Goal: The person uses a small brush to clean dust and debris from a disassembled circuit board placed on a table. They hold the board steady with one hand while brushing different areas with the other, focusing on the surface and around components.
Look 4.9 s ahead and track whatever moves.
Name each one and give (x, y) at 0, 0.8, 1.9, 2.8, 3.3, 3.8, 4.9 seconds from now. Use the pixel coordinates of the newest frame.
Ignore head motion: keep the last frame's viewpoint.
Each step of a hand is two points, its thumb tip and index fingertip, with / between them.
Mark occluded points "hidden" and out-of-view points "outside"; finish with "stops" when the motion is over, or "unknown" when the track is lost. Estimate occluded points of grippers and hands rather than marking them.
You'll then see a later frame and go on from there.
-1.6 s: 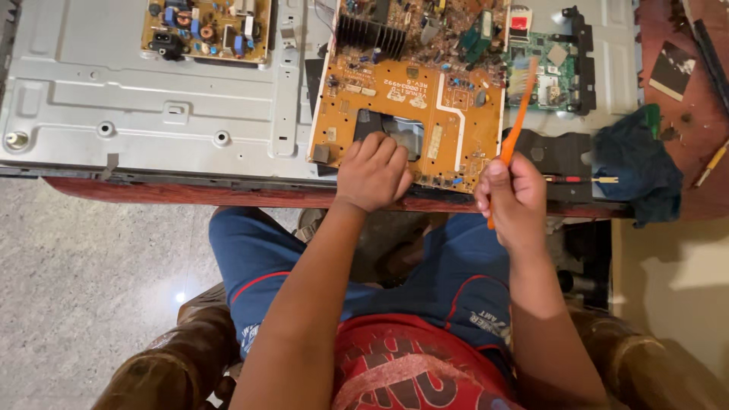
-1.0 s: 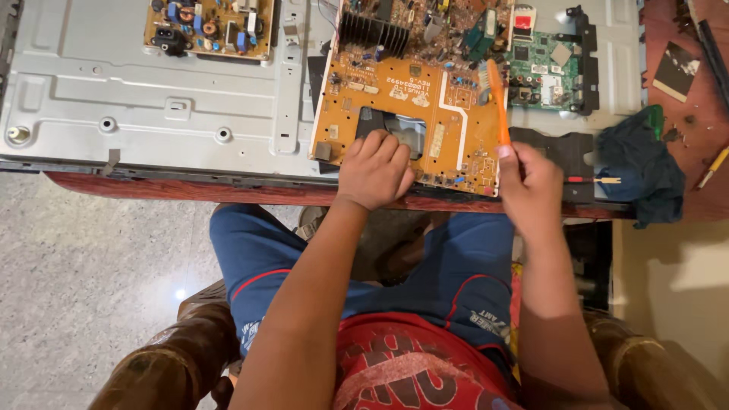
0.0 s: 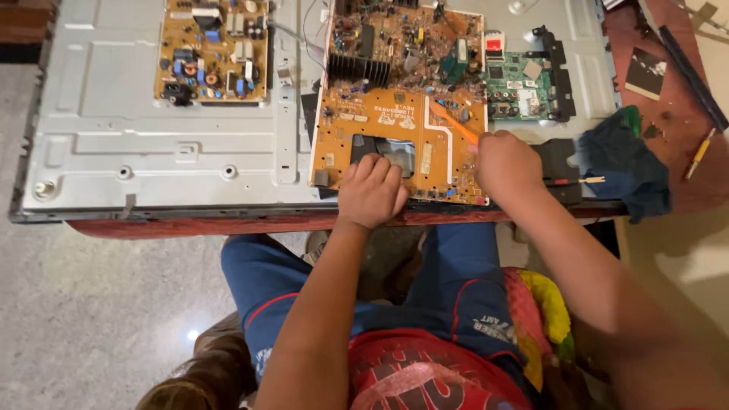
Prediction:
orange toothbrush: (469, 134) (474, 139) (470, 161) (476, 150) (502, 171) (581, 100) (543, 56)
right hand: (474, 152)/(486, 153) (470, 157)/(486, 158) (466, 180)/(480, 187) (469, 163)/(479, 168) (512, 156)/(506, 155) (552, 116)/(561, 109) (507, 44)/(514, 68)

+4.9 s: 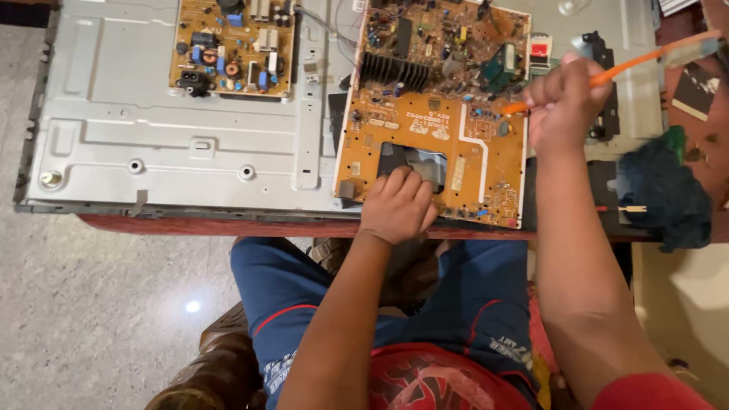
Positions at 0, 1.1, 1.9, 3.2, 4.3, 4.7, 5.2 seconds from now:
orange toothbrush: (606, 76) (554, 80) (577, 66) (587, 69) (583, 89) (625, 123) (617, 181)
large orange circuit board: (440, 102) (440, 104) (435, 104) (431, 105) (436, 105) (454, 117) (448, 121)
left hand: (433, 199)/(421, 192) (431, 201)/(419, 192) (427, 198)/(416, 191) (428, 198)/(416, 190) (425, 202)/(415, 194) (438, 205)/(430, 197) (404, 150)/(395, 137)
right hand: (565, 59)/(568, 85) (517, 76)/(525, 84) (576, 52)/(566, 74) (546, 55)/(550, 70) (544, 81)/(549, 110) (575, 115)/(578, 140) (573, 164)/(577, 193)

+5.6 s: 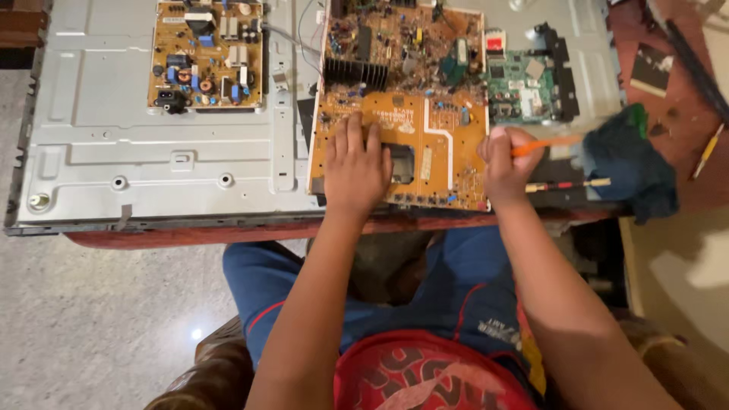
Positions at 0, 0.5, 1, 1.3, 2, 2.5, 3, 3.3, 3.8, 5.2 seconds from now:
orange toothbrush: (547, 143) (539, 134) (564, 143) (522, 149) (508, 163) (505, 180) (504, 173) (499, 165) (502, 181) (514, 170)
right hand: (501, 132)/(506, 156) (508, 121)/(511, 137) (532, 125)/(530, 139) (516, 166)/(510, 152) (518, 190)/(516, 162) (507, 194)/(496, 184) (502, 183)/(491, 171) (509, 187)/(509, 165) (502, 196)/(494, 182) (502, 178)/(507, 173)

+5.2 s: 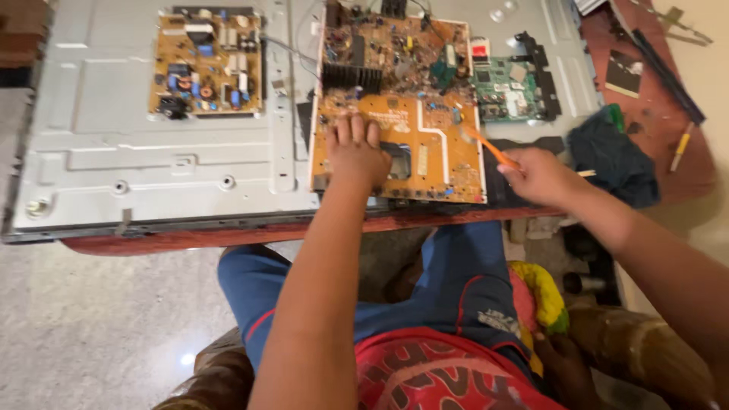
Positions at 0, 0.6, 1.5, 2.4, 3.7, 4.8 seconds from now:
orange toothbrush: (506, 161) (497, 162) (500, 164) (488, 166) (468, 171) (467, 173)
left hand: (382, 149)/(369, 117) (384, 145)/(371, 115) (382, 146)/(366, 119) (378, 143)/(362, 121) (372, 152)/(358, 116) (365, 146)/(352, 128)
right hand: (496, 169)/(500, 164) (505, 175)/(502, 167) (496, 174)/(502, 169) (499, 184)/(501, 160) (475, 191)/(477, 180) (470, 190)/(467, 176)

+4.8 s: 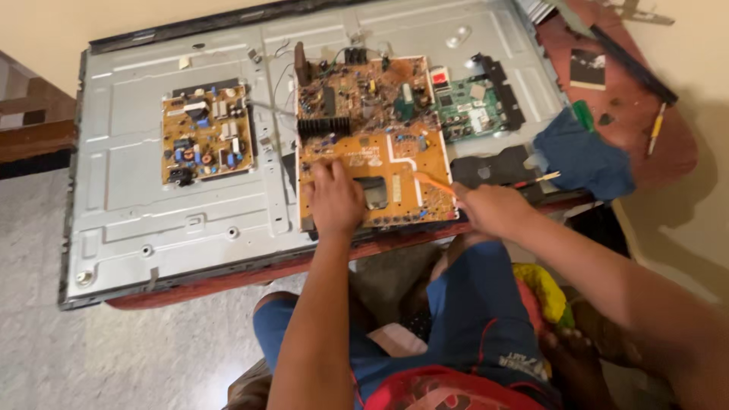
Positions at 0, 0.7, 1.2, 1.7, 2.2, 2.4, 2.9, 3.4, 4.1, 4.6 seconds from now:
orange toothbrush: (452, 191) (449, 185) (465, 174) (457, 175) (453, 184) (452, 185) (451, 183) (455, 188) (449, 178) (464, 185)
left hand: (351, 183)/(337, 169) (350, 183)/(335, 154) (354, 188)/(344, 160) stops
right hand: (457, 208)/(453, 194) (452, 199)/(457, 188) (465, 187)/(470, 186) (468, 193)/(469, 181) (465, 196)/(463, 179) (463, 198)/(462, 182) (464, 196)/(462, 184) (456, 202)/(450, 195) (470, 197)/(460, 170) (463, 198)/(462, 193)

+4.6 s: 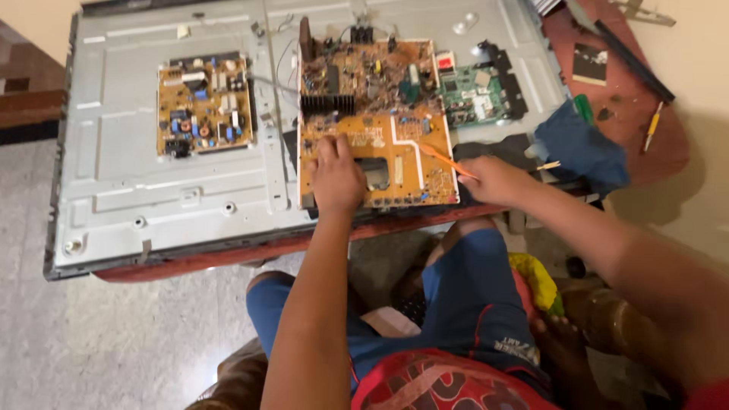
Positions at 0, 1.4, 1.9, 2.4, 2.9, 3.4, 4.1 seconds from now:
orange toothbrush: (460, 170) (487, 168) (497, 180) (509, 150) (522, 106) (484, 118) (473, 119)
right hand: (459, 182)/(457, 178) (487, 174)/(483, 184) (490, 195)/(499, 200) (494, 162)/(501, 154) (514, 92)/(500, 125) (475, 100)/(478, 130) (453, 114)/(465, 136)

